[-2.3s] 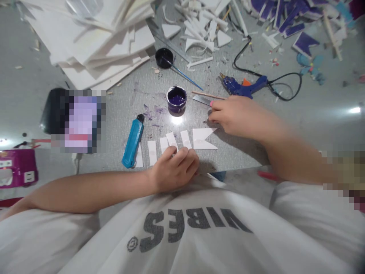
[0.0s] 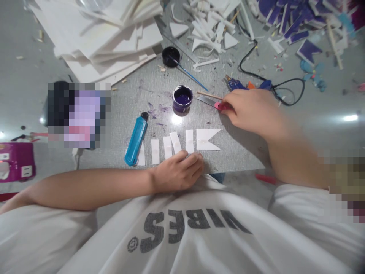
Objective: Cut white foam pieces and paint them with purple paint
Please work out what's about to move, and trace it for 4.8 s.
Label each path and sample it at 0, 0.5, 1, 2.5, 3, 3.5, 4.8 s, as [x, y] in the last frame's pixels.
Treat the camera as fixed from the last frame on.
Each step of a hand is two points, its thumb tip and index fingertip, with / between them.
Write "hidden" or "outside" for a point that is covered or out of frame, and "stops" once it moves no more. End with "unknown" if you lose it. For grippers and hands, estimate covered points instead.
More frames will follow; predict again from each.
pink-handled craft knife: [220, 107] [238, 99] [239, 130] [229, 125] [229, 125] [227, 126] [249, 67]
right hand: [220, 106]/[221, 108] [234, 100]/[235, 105] [237, 127]/[239, 136] [227, 124]/[226, 129] [224, 123]/[221, 129] [224, 125]/[223, 131] [228, 71]/[243, 80]

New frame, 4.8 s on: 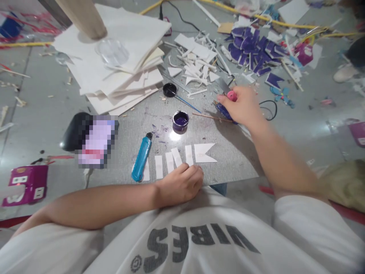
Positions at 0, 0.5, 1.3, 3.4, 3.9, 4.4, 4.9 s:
pink-handled craft knife: [231, 95] [235, 100] [209, 126] [206, 126] [206, 126] [208, 127] [211, 126]
left hand: [199, 182]/[199, 173] [200, 180]/[199, 175] [200, 181]/[199, 176] [196, 185]/[206, 161] stops
right hand: [216, 97]/[228, 103] [219, 105]/[220, 105] [206, 127]/[209, 131] unknown

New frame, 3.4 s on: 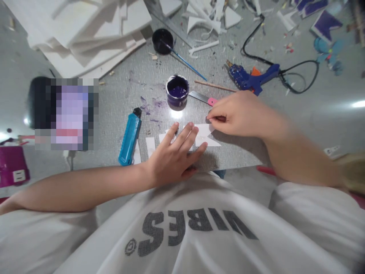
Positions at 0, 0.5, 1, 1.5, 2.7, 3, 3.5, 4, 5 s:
pink-handled craft knife: [211, 101] [211, 101] [213, 102] [216, 101] [215, 114] [214, 114] [215, 106] [214, 104] [214, 101]

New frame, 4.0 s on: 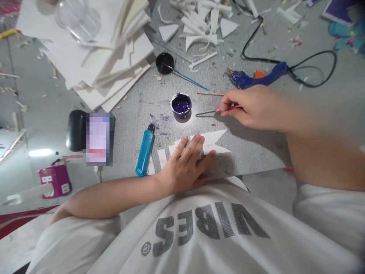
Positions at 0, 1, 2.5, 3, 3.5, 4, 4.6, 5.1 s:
left hand: [206, 176]/[214, 151] [206, 177]/[215, 152] [203, 175]/[214, 152] [203, 175]/[214, 152] [205, 178]/[212, 152] [204, 177]/[211, 151] [204, 177]/[209, 146] [204, 179]/[210, 146]
right hand: [224, 111]/[218, 113] [221, 107]/[212, 111] [220, 110]/[212, 110] [220, 109]/[212, 111] [220, 111]/[213, 112] [219, 110]/[211, 111] [221, 109]/[210, 109] [219, 111]/[212, 112]

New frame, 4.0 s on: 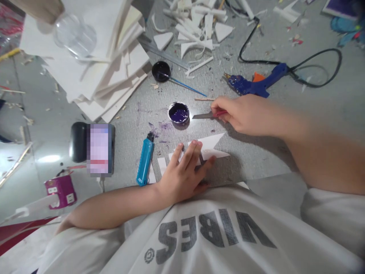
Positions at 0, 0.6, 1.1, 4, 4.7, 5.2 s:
left hand: [206, 182]/[212, 156] [206, 183]/[210, 151] [206, 184]/[211, 152] [208, 183]/[213, 148] stops

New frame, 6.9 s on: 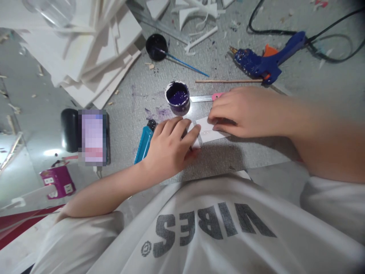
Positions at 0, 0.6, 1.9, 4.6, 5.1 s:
left hand: [192, 145]/[199, 128] [192, 148]/[200, 127] [208, 170]/[213, 152] stops
right hand: [213, 125]/[217, 129] [213, 124]/[226, 128] [218, 126]/[224, 131] unknown

